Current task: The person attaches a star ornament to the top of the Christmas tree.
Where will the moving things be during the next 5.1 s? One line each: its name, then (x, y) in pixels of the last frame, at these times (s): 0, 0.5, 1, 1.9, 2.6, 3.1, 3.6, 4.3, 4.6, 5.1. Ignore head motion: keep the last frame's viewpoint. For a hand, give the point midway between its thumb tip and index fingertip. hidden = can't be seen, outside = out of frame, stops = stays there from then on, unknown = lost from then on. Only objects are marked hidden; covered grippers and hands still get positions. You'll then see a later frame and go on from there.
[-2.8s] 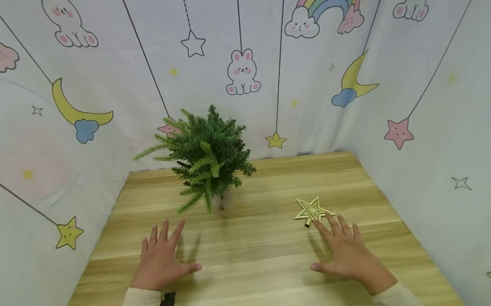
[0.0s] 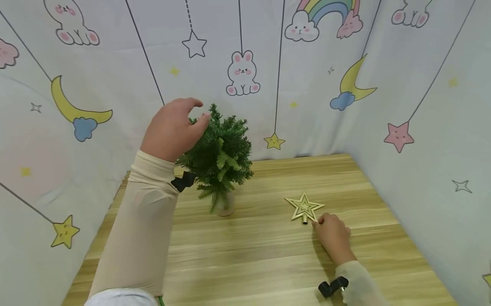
gold star tree topper: (305, 207) (305, 207) (305, 207) (302, 204) (299, 207) (319, 176) (309, 127) (221, 68) (211, 73) (216, 86)
left hand: (204, 114) (206, 125) (211, 119) (212, 121) (213, 121) stops
right hand: (310, 222) (310, 221) (309, 221) (307, 218) (306, 219) (321, 195) (312, 147) (237, 96) (227, 98) (229, 110)

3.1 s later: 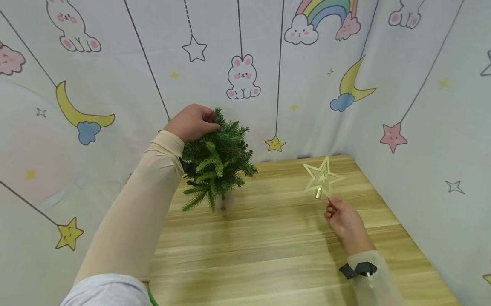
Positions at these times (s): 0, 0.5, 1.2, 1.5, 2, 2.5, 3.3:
gold star tree topper: (322, 177) (311, 129) (223, 71) (213, 76) (218, 90) (221, 93) (228, 99)
right hand: (324, 196) (314, 149) (239, 99) (229, 101) (230, 114) (231, 120) (233, 125)

